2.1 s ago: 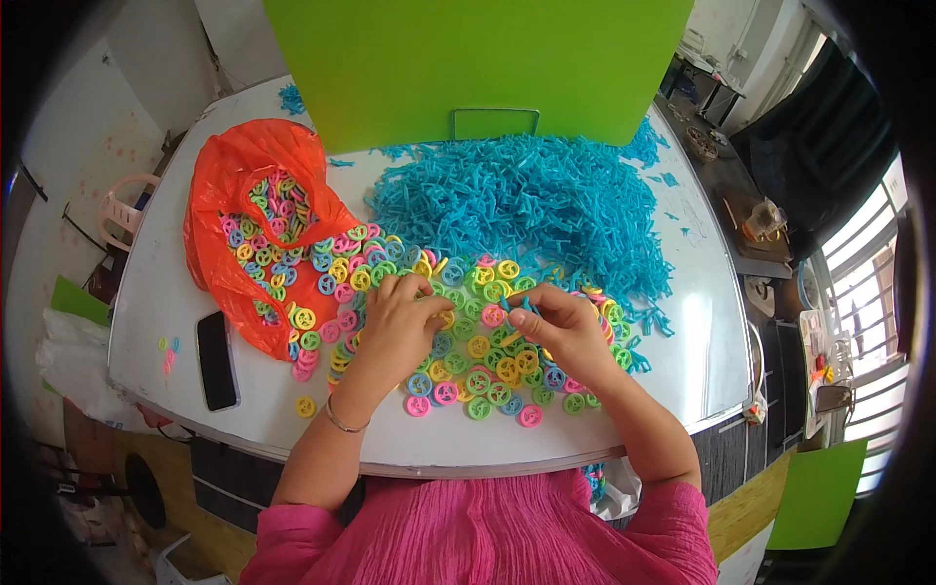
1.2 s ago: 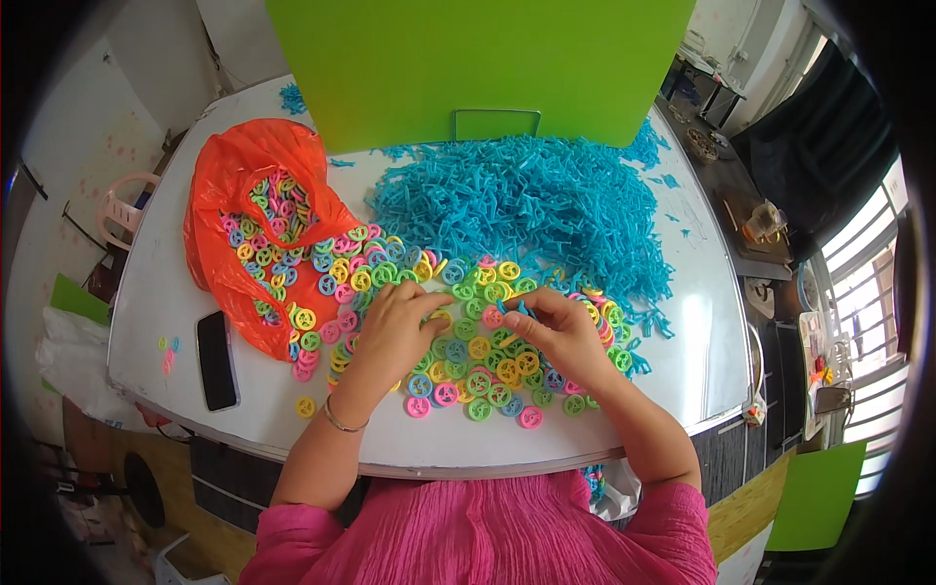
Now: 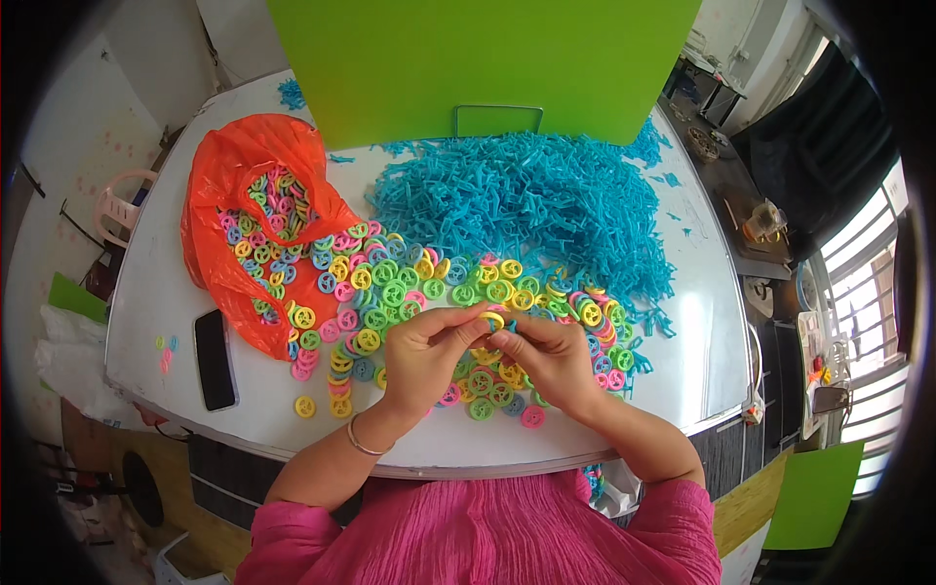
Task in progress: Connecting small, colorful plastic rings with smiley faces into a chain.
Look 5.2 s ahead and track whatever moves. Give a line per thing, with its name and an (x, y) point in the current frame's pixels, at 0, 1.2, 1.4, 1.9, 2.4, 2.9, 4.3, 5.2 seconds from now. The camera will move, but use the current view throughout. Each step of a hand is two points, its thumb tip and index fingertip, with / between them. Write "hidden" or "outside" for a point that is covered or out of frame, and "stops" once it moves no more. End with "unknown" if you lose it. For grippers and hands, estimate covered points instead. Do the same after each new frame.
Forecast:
blue plastic connector: (509, 326) (628, 465) hidden hidden hidden hidden hidden hidden
yellow plastic ring: (491, 320) (609, 470) (621, 486) hidden hidden hidden hidden hidden
green plastic ring: hidden hidden hidden (463, 335) (473, 306) (481, 304) (497, 323) (500, 342)
blue plastic connector: hidden hidden hidden hidden (560, 263) (547, 285) (519, 326) (526, 344)
left hand: (479, 323)/(484, 303) (447, 291)/(450, 277) (469, 325)/(464, 304) (468, 342)/(461, 322) (470, 315)/(464, 300) (478, 309)/(479, 299) (486, 320)/(493, 359) (489, 335)/(498, 387)
right hand: (501, 336)/(492, 322) (629, 471)/(611, 441) (639, 479)/(621, 447) (544, 263)/(529, 248) (556, 275)/(546, 247) (556, 279)/(546, 264) (518, 337)/(510, 317) (519, 338)/(521, 338)

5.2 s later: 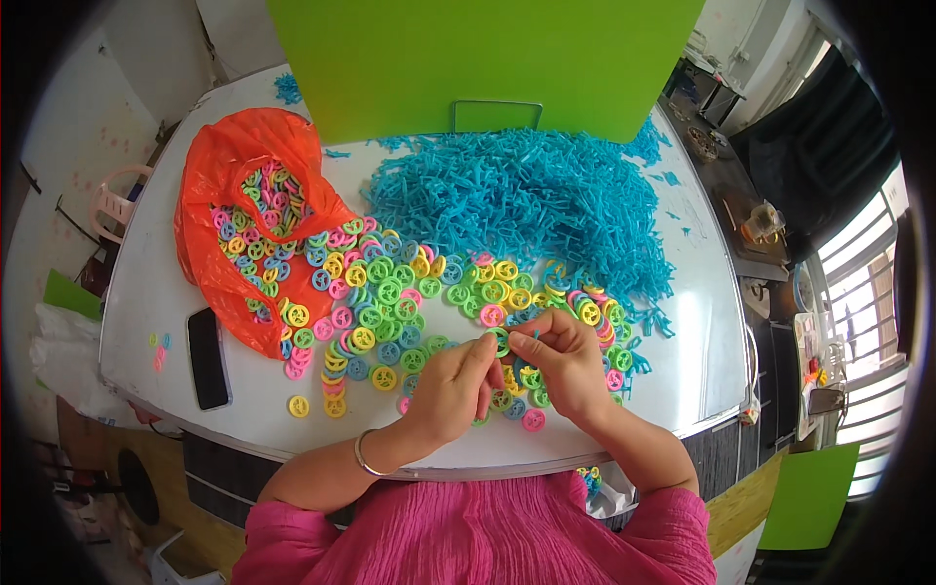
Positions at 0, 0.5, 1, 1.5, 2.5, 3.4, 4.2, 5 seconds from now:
blue plastic connector: (524, 344) (519, 360) (530, 337) (541, 313) (517, 333) (523, 339) (632, 463) hidden
green plastic ring: hidden hidden hidden (461, 313) (493, 320) (505, 331) (611, 473) hidden
left hand: (486, 334)/(495, 387) (501, 329)/(487, 318) (485, 315)/(496, 323) (464, 327)/(459, 304) (478, 320)/(485, 306) (488, 333)/(495, 318) (429, 299)/(424, 284) (449, 293)/(442, 279)
right hand: (517, 338)/(518, 338) (519, 324)/(509, 330) (526, 364)/(513, 352) (536, 325)/(526, 314) (509, 345)/(501, 328) (515, 352)/(512, 309) (630, 470)/(619, 452) (482, 262)/(497, 248)

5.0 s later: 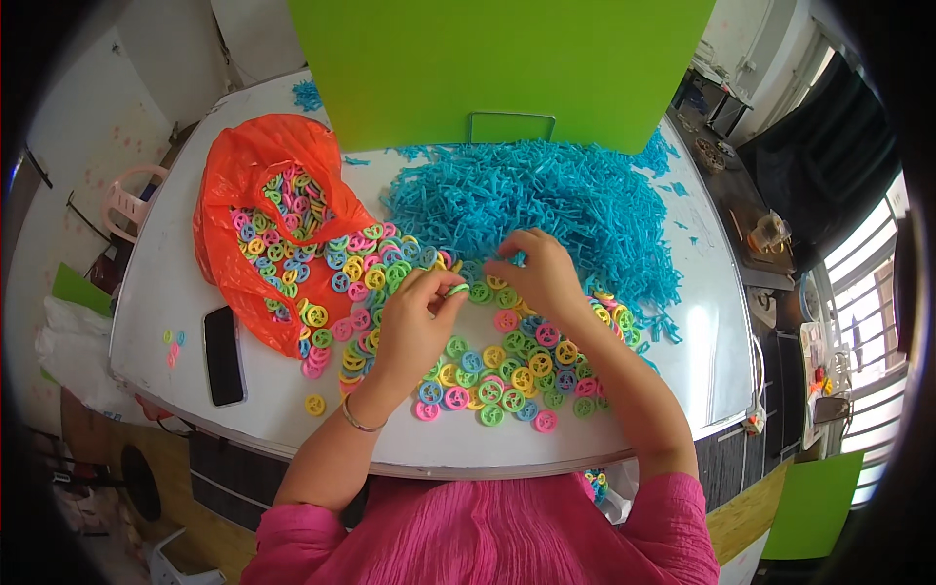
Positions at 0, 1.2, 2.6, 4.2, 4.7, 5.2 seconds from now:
green plastic ring: (458, 290) (489, 302) (508, 334) stops
blue plastic connector: (516, 259) (519, 327) (521, 340) (532, 350) (519, 346) (510, 340)
left hand: (464, 297)/(457, 283) (481, 304)/(485, 296) (498, 328)/(501, 323) (496, 319)/(499, 321) (498, 328)/(502, 320) (500, 330)/(502, 323)
right hand: (495, 268)/(511, 255) (529, 317)/(523, 304) (515, 355)/(517, 312) (513, 352)/(521, 319) (521, 355)/(519, 336) (523, 354)/(518, 343)

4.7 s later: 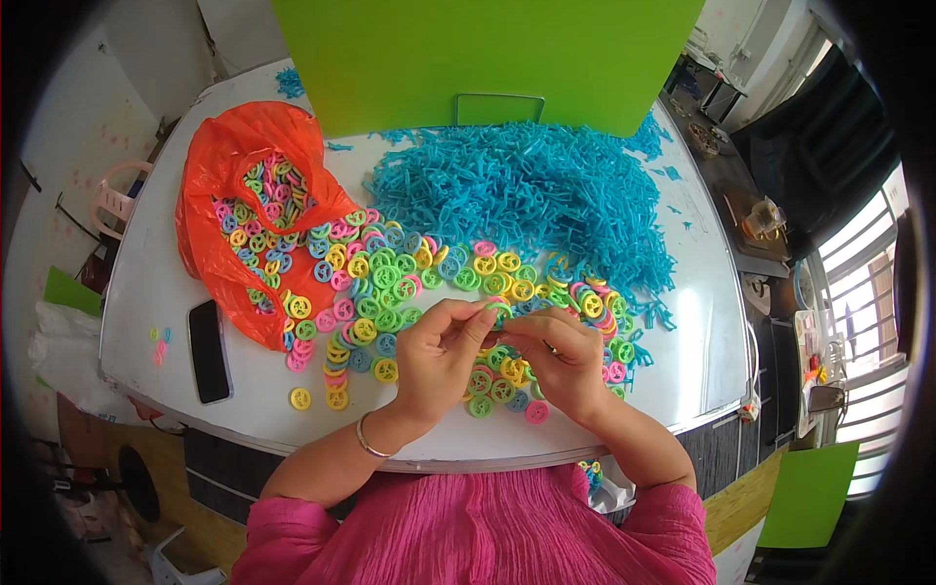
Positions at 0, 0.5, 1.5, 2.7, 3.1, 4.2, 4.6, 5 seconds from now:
green plastic ring: (499, 314) (496, 317) (504, 330) (553, 360) hidden hidden hidden hidden
blue plastic connector: (509, 335) (499, 328) (539, 342) (563, 328) (527, 323) (519, 327) (524, 320) (512, 322)
green plastic ring: hidden hidden hidden hidden (494, 319) (498, 340) (504, 340) (499, 327)
left hand: (486, 317)/(490, 307) (488, 319)/(490, 311) (505, 348)/(506, 309) (494, 340)/(503, 321) (488, 307)/(490, 314) (495, 322)/(490, 336) (494, 324)/(489, 336) (480, 302)/(488, 313)
right hand: (511, 344)/(508, 324) (512, 342)/(507, 332) (521, 340)/(545, 320) (566, 320)/(547, 312) (528, 337)/(527, 320) (511, 334)/(518, 334) (513, 323)/(520, 328) (515, 327)/(516, 317)

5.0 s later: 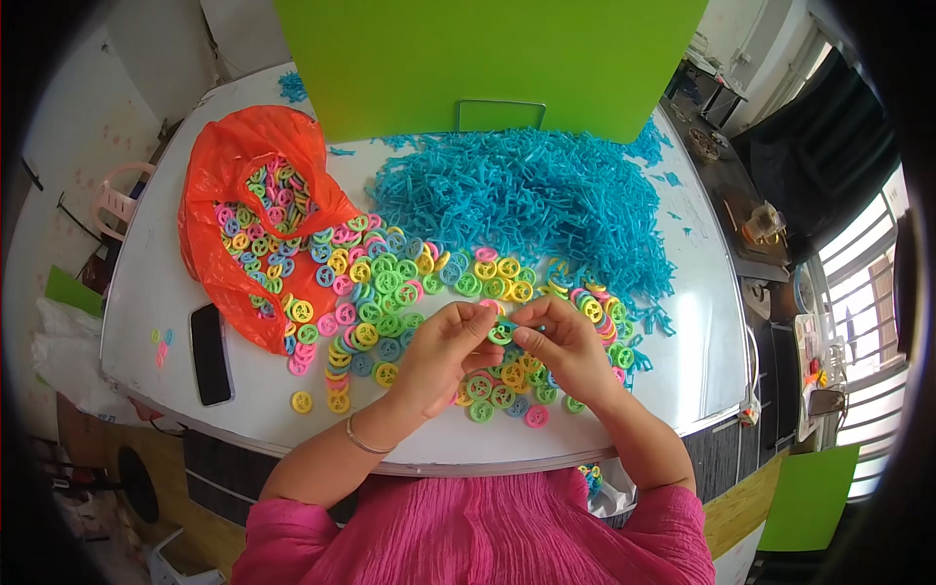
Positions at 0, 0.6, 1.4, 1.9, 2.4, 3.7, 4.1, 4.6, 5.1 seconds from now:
blue plastic connector: (513, 328) hidden hidden (538, 341) (548, 349) hidden hidden hidden hidden
blue plastic connector: hidden hidden hidden hidden hidden hidden (557, 277) (523, 310) (518, 310)
left hand: (482, 307)/(490, 318) (499, 331)/(490, 338) (505, 340)/(493, 336) (497, 330)/(499, 317) (493, 325)/(497, 319) (488, 330)/(480, 317) (481, 307)/(485, 305) (470, 303)/(480, 297) (481, 309)/(485, 310)
right hand: (517, 333)/(517, 323) (512, 340)/(515, 328) (514, 354)/(525, 340) (522, 344)/(535, 323) (526, 348)/(531, 330) (569, 248)/(577, 240) (551, 283)/(549, 274) (518, 328)/(512, 305) (516, 319)/(508, 307)

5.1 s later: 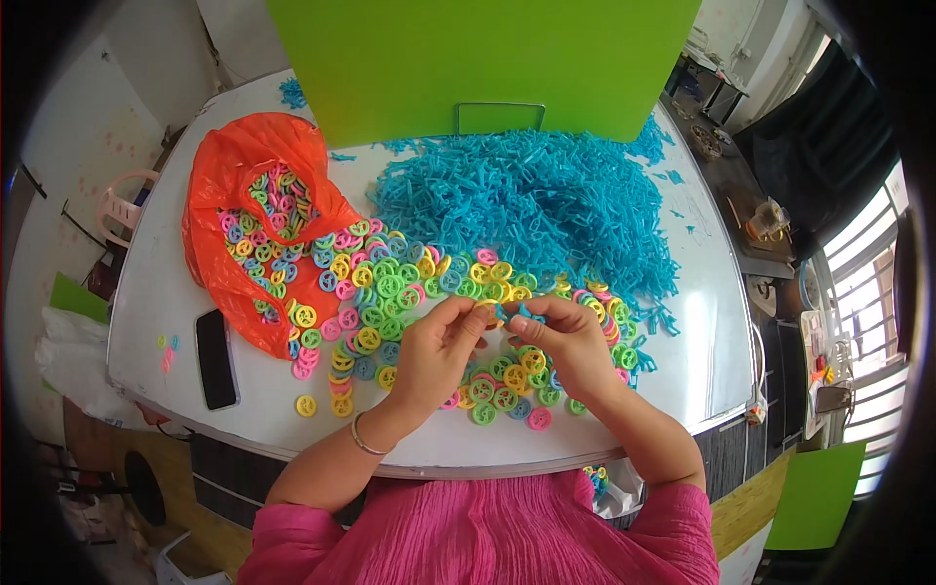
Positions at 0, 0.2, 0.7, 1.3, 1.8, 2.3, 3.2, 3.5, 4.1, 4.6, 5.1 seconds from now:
yellow plastic ring: (486, 309) (484, 313) (486, 320) (491, 325) (518, 305) (570, 345) (556, 358) hidden hidden hidden hidden
blue plastic connector: (519, 313) (530, 307) (507, 327) (512, 333) (547, 322) (584, 311) (548, 319) (527, 328) (510, 339) (519, 359) (525, 350)
blue plastic connector: hidden hidden hidden hidden (497, 329) (440, 312) stops
yellow plastic ring: hidden hidden hidden hidden (517, 377) (518, 378) (498, 330) (503, 342) (499, 352) (501, 341) (504, 340)
left hand: (481, 312)/(487, 313) (478, 310)/(485, 313) (477, 321)/(489, 306) (478, 324)/(494, 306) (463, 296)/(479, 298) (518, 373)/(518, 355) (489, 323)/(489, 330) (492, 330)/(492, 335) (485, 337)/(488, 347) (486, 332)/(488, 349) (488, 332)/(498, 371)
right hand: (516, 322)/(509, 310) (518, 320)/(511, 310) (509, 338)/(506, 317) (506, 344)/(506, 318) (536, 336)/(518, 304) (592, 295)/(570, 296) (529, 318)/(516, 319) (516, 339)/(507, 325) (511, 348)/(508, 341) (510, 330)/(506, 329) (516, 325)/(511, 330)

